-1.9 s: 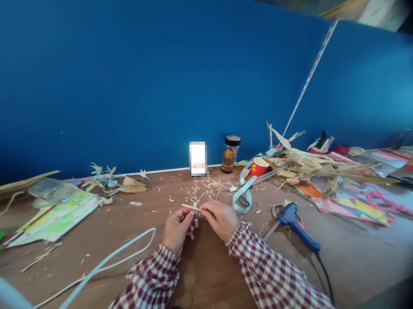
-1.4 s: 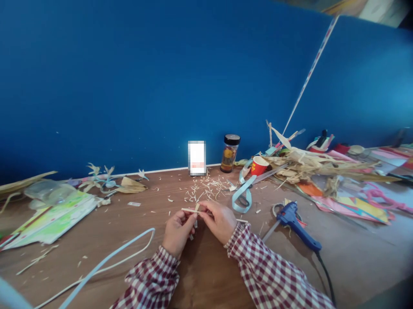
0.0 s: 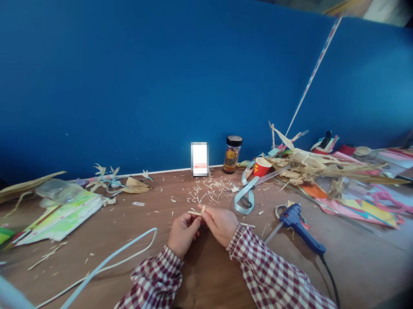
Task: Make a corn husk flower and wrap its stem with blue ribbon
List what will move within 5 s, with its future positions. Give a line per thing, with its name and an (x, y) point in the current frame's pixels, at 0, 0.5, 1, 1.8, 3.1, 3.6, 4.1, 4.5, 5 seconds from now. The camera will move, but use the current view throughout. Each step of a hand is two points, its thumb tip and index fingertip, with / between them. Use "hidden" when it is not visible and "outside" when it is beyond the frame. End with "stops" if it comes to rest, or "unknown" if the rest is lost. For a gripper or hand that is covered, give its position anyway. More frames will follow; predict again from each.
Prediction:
thin wooden stick: (213, 218) (213, 218) (229, 194) (214, 219) (255, 218) (252, 218) (220, 218) (217, 220) (235, 206)
short corn husk strip: (203, 209) (198, 216) (201, 210) (201, 213) hidden (200, 217) (199, 207) (202, 212) (205, 209)
left hand: (203, 217)/(203, 220) (203, 218)/(203, 222) (203, 215)/(201, 220) (202, 217)/(203, 219) (192, 211)/(192, 209) (197, 219)/(195, 222) (201, 214)/(200, 214) (205, 217)/(205, 220) (205, 217)/(204, 219)
right hand: (204, 212)/(199, 207) (204, 215)/(195, 211) (224, 193)/(219, 190) (204, 214)/(200, 213) (224, 199)/(220, 192) (222, 200)/(220, 188) (207, 211)/(204, 199) (205, 214)/(204, 215) (220, 197)/(217, 193)

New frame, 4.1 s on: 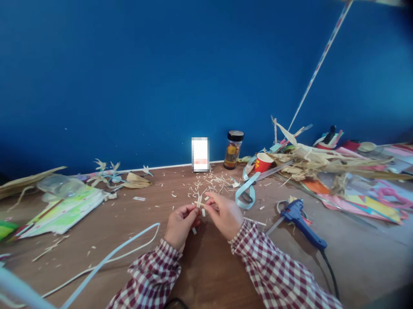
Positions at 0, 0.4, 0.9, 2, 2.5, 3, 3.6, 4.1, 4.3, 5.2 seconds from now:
thin wooden stick: (221, 212) (217, 214) (236, 201) (216, 215) (241, 200) (220, 211) (217, 212) (218, 212) (218, 213) (215, 217)
short corn husk strip: (199, 202) (203, 207) (205, 204) (206, 205) (206, 206) (195, 209) (197, 201) (202, 206) stops
left hand: (201, 208)/(200, 208) (206, 212)/(206, 215) (205, 211)/(204, 214) (205, 212)/(205, 215) (205, 213)/(206, 214) (202, 209)/(200, 210) (200, 208)/(200, 208) (205, 210)/(205, 213) (205, 211)/(205, 214) (206, 213)/(206, 220)
right hand: (208, 205)/(205, 194) (205, 208)/(204, 210) (221, 191)/(217, 188) (206, 208)/(203, 202) (223, 191)/(221, 192) (207, 206)/(204, 204) (204, 207)/(203, 205) (206, 206)/(204, 210) (205, 206)/(204, 209) (203, 210)/(200, 209)

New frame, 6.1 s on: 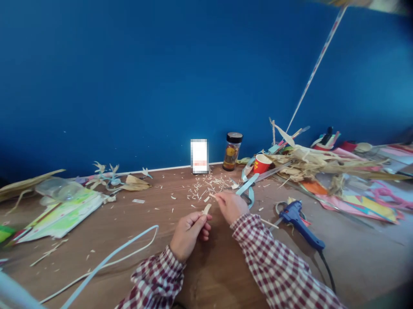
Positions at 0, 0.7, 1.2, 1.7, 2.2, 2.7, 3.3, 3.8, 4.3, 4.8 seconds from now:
thin wooden stick: (243, 210) (225, 216) (216, 215) (219, 215) (224, 215) (238, 216) (238, 216) (238, 215) (229, 210) (222, 214)
short corn husk strip: (206, 209) (203, 212) (201, 205) (204, 212) (205, 213) (181, 202) stops
short corn husk strip: (192, 232) (192, 232) (192, 232) (192, 232) (192, 232) (192, 232) (192, 232) (189, 231) (194, 204) (200, 214)
left hand: (207, 215)/(209, 218) (206, 216)/(207, 225) (203, 211)/(204, 218) (207, 214)/(209, 222) (206, 217)/(209, 225) (180, 208)/(179, 215) (189, 223)/(187, 224) (190, 221)/(186, 222) (193, 209)/(190, 206) (205, 215)/(204, 210)
right hand: (218, 197)/(214, 199) (206, 209)/(204, 212) (204, 207)/(201, 204) (206, 208)/(203, 211) (211, 204)/(209, 207) (214, 202)/(212, 204) (214, 201)/(213, 203) (216, 200)/(214, 202) (211, 202)/(209, 193) (208, 205)/(206, 202)

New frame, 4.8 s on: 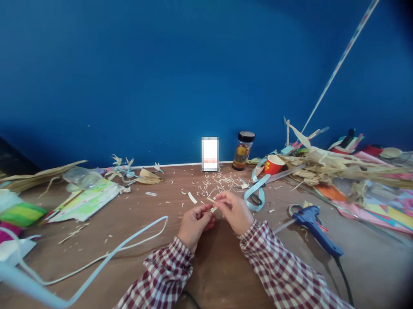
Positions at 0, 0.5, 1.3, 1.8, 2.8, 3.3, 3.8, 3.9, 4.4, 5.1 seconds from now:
short corn husk strip: (214, 209) (212, 202) (211, 208) (211, 208) (215, 207) (214, 204) (216, 207) (213, 208) (203, 206) (214, 203)
left hand: (216, 212)/(213, 207) (213, 209)/(211, 212) (214, 209)/(214, 215) (215, 210)/(212, 217) (217, 212)/(215, 217) (215, 211)/(214, 216) (214, 212)/(214, 213) (214, 211)/(213, 214) (207, 204)/(203, 204) (214, 209)/(214, 216)
right hand: (218, 202)/(216, 199) (217, 203)/(217, 194) (214, 208)/(213, 211) (215, 206)/(211, 209) (220, 200)/(217, 205) (212, 206)/(210, 204) (222, 196)/(218, 194) (217, 201)/(213, 201) (215, 203)/(213, 206) (216, 203)/(214, 208)

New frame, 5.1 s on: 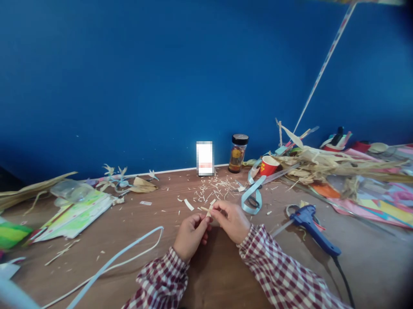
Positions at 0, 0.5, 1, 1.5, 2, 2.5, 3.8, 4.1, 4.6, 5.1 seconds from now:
thin wooden stick: (227, 218) (234, 217) (223, 222) (244, 208) (225, 218) (223, 222) (240, 222) (245, 224) stops
short corn husk strip: (210, 209) (211, 214) (209, 210) (218, 213) (211, 212) (210, 218) (180, 200) (182, 201) (186, 203) (185, 206)
left hand: (211, 216)/(211, 223) (212, 219)/(213, 229) (210, 217)/(210, 225) (215, 221)/(216, 227) (212, 218)/(214, 223) (211, 218)/(212, 225) (180, 206)/(179, 214) (180, 207)/(179, 206) (187, 208)/(189, 207) (189, 211)/(192, 224)
right hand: (213, 209)/(211, 214) (218, 204)/(216, 208) (209, 212)/(207, 215) (226, 196)/(223, 199) (211, 210)/(211, 218) (210, 213)/(211, 221) (213, 213)/(210, 211) (204, 230)/(202, 228) (195, 241)/(198, 239) (205, 222)/(209, 234)

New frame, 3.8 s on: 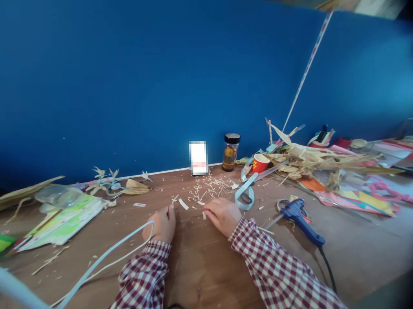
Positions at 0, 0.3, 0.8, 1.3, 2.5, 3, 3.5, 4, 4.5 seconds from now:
left hand: (174, 206)/(174, 214) (175, 207)/(174, 206) (182, 207)/(184, 206) (184, 210)/(187, 223) (189, 212)/(195, 208) (193, 210)/(198, 206) (199, 215)/(198, 208) stops
right hand: (207, 211)/(204, 209) (198, 228)/(196, 226) (190, 239)/(192, 237) (199, 220)/(203, 232) (198, 226)/(203, 238) (205, 213)/(202, 212) (200, 217)/(200, 215) (204, 211)/(199, 214) (203, 213)/(201, 216)

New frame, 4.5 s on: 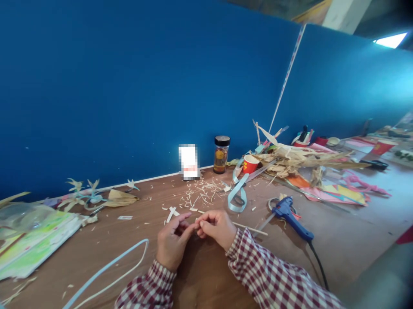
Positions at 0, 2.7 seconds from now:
long twisted dried corn husk: (280, 147) (330, 98)
right hand: (196, 222)/(194, 224) (406, 76)/(376, 74)

